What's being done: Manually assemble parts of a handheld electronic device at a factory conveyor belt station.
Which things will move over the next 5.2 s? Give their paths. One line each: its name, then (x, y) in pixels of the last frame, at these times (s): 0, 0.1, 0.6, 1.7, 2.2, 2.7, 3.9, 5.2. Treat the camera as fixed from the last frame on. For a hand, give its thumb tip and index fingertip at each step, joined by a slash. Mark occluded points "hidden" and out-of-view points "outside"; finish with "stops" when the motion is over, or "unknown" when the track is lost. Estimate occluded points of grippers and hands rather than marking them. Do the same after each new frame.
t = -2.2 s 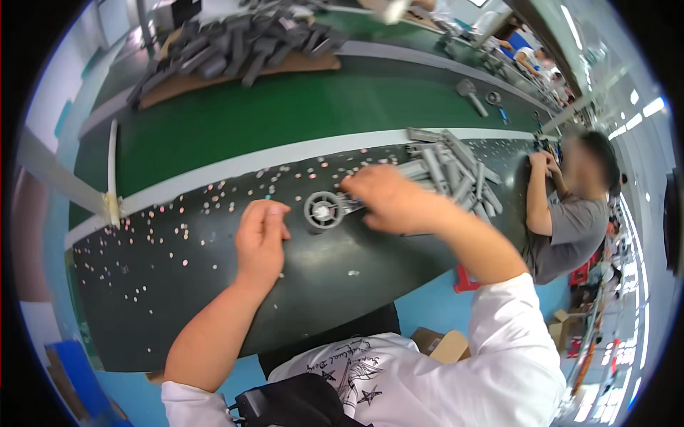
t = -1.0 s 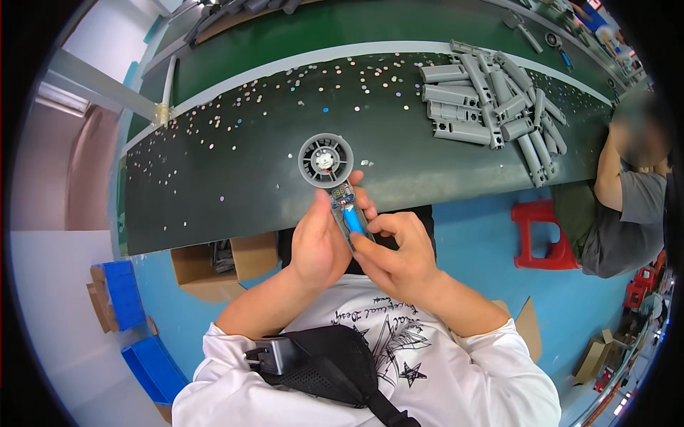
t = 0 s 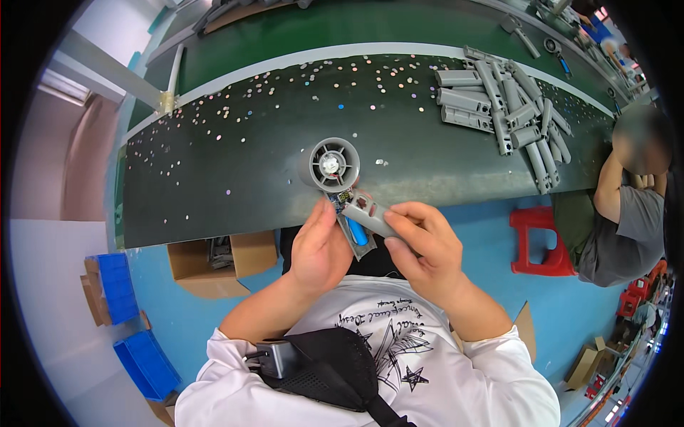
gray handheld fan body: (339, 187) (338, 189) (334, 189) (337, 193) (323, 198) (335, 217) (321, 206) hidden
gray plastic handle cover: (370, 217) (363, 217) (363, 220) (362, 223) (356, 227) (377, 245) (367, 223) hidden
gray handheld fan with closed handle: (518, 33) (518, 33) (518, 33) (518, 33) (518, 33) (518, 33) (518, 33) (430, 9)
left hand: (325, 203)/(353, 181) (323, 206)/(350, 182) (333, 214)/(349, 184) (340, 220)/(357, 186) (338, 216)/(364, 189) (355, 246)/(277, 164) (343, 226)/(264, 157) (352, 107)/(345, 116)
right hand: (389, 241)/(389, 216) (383, 241)/(382, 217) (379, 244)/(379, 220) (378, 246)/(378, 223) (368, 255)/(375, 219) (393, 273)/(396, 239) (377, 254)/(381, 210) (442, 29)/(457, 28)

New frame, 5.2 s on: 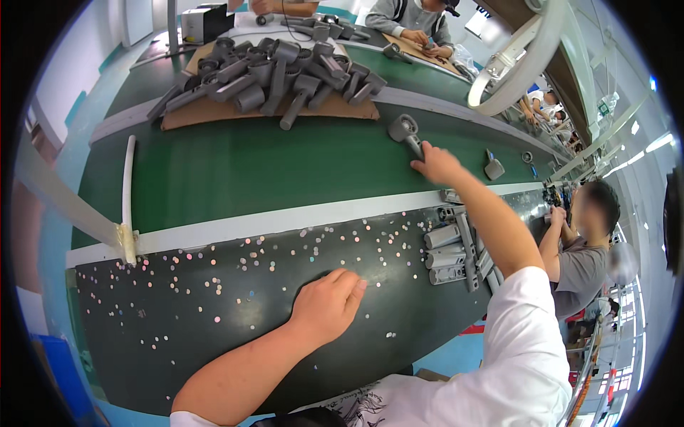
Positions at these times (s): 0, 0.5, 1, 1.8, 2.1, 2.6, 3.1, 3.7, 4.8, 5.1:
gray handheld fan body: (494, 168) (494, 168) (488, 209) (436, 364) (377, 381) (349, 392) (344, 386) (347, 387) (351, 382) (351, 382)
gray plastic handle cover: (448, 274) (448, 274) (448, 274) (448, 274) (427, 268) (404, 283) (407, 310) (399, 311) (370, 386) (370, 387)
gray handheld fan with closed handle: (408, 136) (328, 36) hidden hidden hidden hidden hidden hidden hidden hidden
left hand: (361, 286)/(352, 292) (357, 289)/(348, 293) (337, 289)/(333, 294) (392, 367)/(394, 346) (345, 385)/(360, 372) (326, 394)/(345, 376) (323, 390)/(348, 372) (345, 403)/(349, 372) (365, 394)/(354, 366) (364, 396)/(359, 371)
right hand: (413, 156)/(425, 151) (332, 40)/(337, 45) (457, 133)/(467, 124) (444, 325)/(410, 349) (437, 262)/(442, 241) (410, 292)/(409, 275) (435, 304)/(422, 302) (419, 313)/(413, 299) (384, 398)/(387, 387) (382, 401)/(385, 389)

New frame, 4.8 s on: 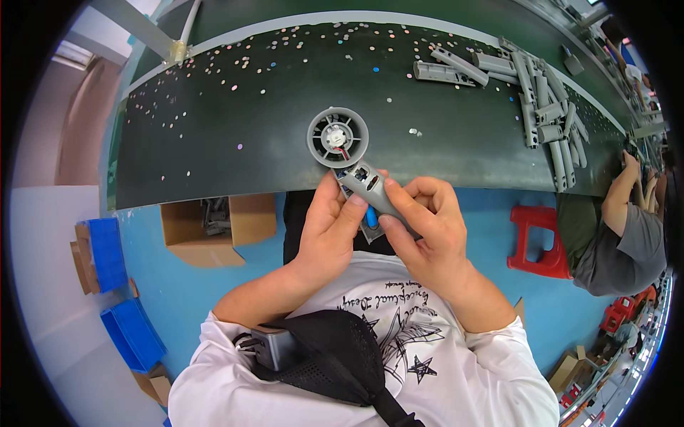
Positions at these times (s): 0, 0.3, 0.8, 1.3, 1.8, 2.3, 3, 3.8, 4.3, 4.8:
gray handheld fan body: (343, 158) (343, 157) (346, 159) (341, 164) (346, 190) (358, 198) (368, 201) (373, 205) (370, 217) (381, 210)
gray plastic handle cover: (373, 190) (371, 190) (370, 194) (374, 201) (400, 217) (410, 221) (418, 221) (421, 234) (407, 244) (414, 251)
left hand: (360, 194)/(361, 158) (358, 196)/(365, 164) (356, 200)/(371, 170) (363, 198)/(369, 161) (369, 227)/(279, 124) (382, 234)/(317, 153) (385, 234)/(330, 149) (390, 237)/(337, 155) (385, 259)/(333, 164) (384, 248)/(357, 147)
right hand: (388, 221)/(389, 186) (383, 222)/(386, 186) (381, 224)/(386, 190) (390, 233)/(398, 193) (406, 252)/(410, 210) (410, 248)/(420, 215) (406, 243)/(419, 218) (418, 251)/(423, 215) (407, 274)/(404, 239) (431, 242)/(392, 231)

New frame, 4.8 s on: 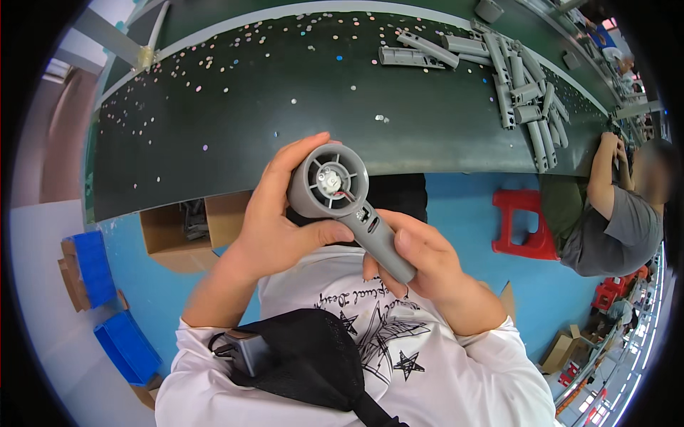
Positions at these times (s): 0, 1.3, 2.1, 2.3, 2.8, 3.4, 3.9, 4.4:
gray handheld fan body: (347, 201) (340, 208) (327, 218) (326, 219) (339, 217) (344, 196) (348, 194) (344, 183)
gray plastic handle cover: (383, 242) (381, 246) (374, 255) (371, 257) (385, 244) (386, 226) (388, 225) (374, 225)
left hand: (353, 241)/(318, 138) (361, 252)/(304, 146) (355, 252)/(294, 164) (351, 252)/(292, 165) (359, 251)/(302, 164) (359, 228)/(320, 147) (356, 227)/(321, 128) (350, 216)/(331, 111)
right hand: (403, 231)/(362, 223) (385, 275)/(396, 224) (393, 306)/(400, 244) (393, 305)/(400, 248) (391, 283)/(408, 233) (403, 254)/(407, 223) (413, 242)/(392, 227) (399, 222)/(375, 251)

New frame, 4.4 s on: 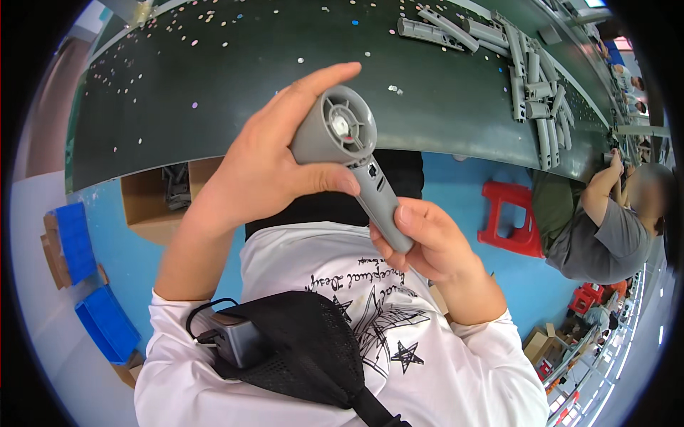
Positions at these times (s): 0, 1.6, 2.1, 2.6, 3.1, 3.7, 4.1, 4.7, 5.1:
gray handheld fan body: (353, 153) (332, 180) (346, 185) (344, 170) (340, 182) (340, 184) (335, 186) (338, 181) (339, 180)
gray plastic handle cover: (383, 203) (395, 203) (399, 215) (403, 219) (440, 190) (388, 215) (388, 213) (390, 209) (388, 205)
left hand: (359, 190)/(350, 71) (312, 248)/(311, 84) (323, 260)/(323, 97) (326, 246)/(309, 77) (311, 262)/(303, 94) (307, 270)/(304, 96) (319, 267)/(299, 95) (332, 258)/(300, 93) (338, 255)/(302, 95)
right hand: (407, 202)/(376, 231) (418, 242)/(407, 202) (426, 253)/(411, 188) (432, 259)/(405, 193) (453, 240)/(441, 181) (415, 249)/(421, 208) (413, 244)/(416, 208) (412, 245)/(416, 205) (411, 243)/(413, 203)

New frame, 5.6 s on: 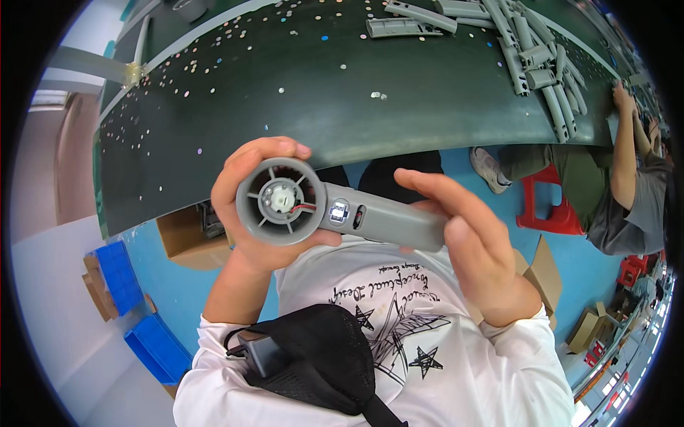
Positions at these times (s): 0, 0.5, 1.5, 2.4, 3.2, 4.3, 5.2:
gray handheld fan body: (316, 206) (323, 195) (330, 175) (336, 175) (337, 140) (327, 136) (372, 148)
gray plastic handle cover: (382, 220) (385, 213) (386, 189) (393, 192) (400, 169) (427, 230) (409, 207)
left hand: (343, 246)/(251, 146) (344, 242)/(261, 134) unknown
right hand: (445, 225)/(412, 185) (432, 221)/(398, 214) (396, 219)/(405, 176) (415, 219)/(400, 170) (395, 203)/(405, 152) (426, 264)/(405, 197) (404, 211)/(384, 167)

